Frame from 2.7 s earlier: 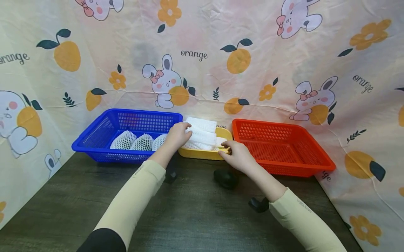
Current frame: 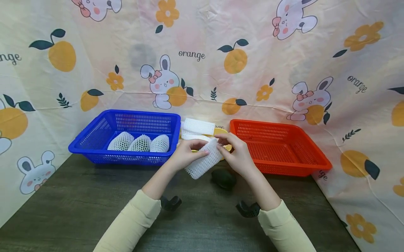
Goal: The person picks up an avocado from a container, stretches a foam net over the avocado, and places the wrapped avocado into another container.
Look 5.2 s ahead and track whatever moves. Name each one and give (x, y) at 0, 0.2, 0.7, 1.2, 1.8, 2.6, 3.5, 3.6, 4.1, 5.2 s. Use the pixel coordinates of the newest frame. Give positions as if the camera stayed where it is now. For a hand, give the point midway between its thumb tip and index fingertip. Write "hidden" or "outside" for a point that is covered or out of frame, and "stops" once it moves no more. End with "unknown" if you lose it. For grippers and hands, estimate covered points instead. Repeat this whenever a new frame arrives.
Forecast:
dark green avocado: (223, 179) (223, 179) (223, 179) (223, 179) (224, 178) (224, 177) (226, 160) (225, 162) (215, 168) (208, 170)
white foam net sleeve: (204, 159) (206, 157) (206, 162) (206, 165) (206, 159) (199, 161) (198, 164) (199, 164) (200, 169) (207, 170)
left hand: (209, 148) (207, 150) (200, 154) (198, 156) (204, 160) (198, 162) (197, 165) (198, 165) (205, 168) (215, 168)
right hand: (216, 142) (217, 144) (217, 160) (216, 163) (214, 161) (225, 177) (228, 160) (227, 161) (216, 168) (214, 167)

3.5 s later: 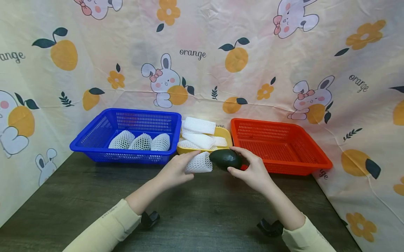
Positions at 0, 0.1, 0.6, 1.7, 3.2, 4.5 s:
dark green avocado: (226, 159) (225, 161) (215, 167) (208, 169) (209, 166) (189, 155)
white foam net sleeve: (198, 163) (199, 163) (200, 168) (207, 169) (207, 166) (191, 155)
left hand: (197, 164) (198, 164) (205, 167) (215, 167) (199, 163) (186, 155)
right hand: (227, 159) (226, 160) (216, 167) (214, 165) (218, 163) (208, 153)

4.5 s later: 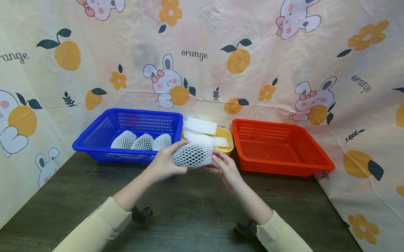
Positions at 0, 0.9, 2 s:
dark green avocado: (190, 155) (111, 126) hidden
white foam net sleeve: (193, 155) (114, 125) hidden
left hand: (187, 155) (108, 125) unknown

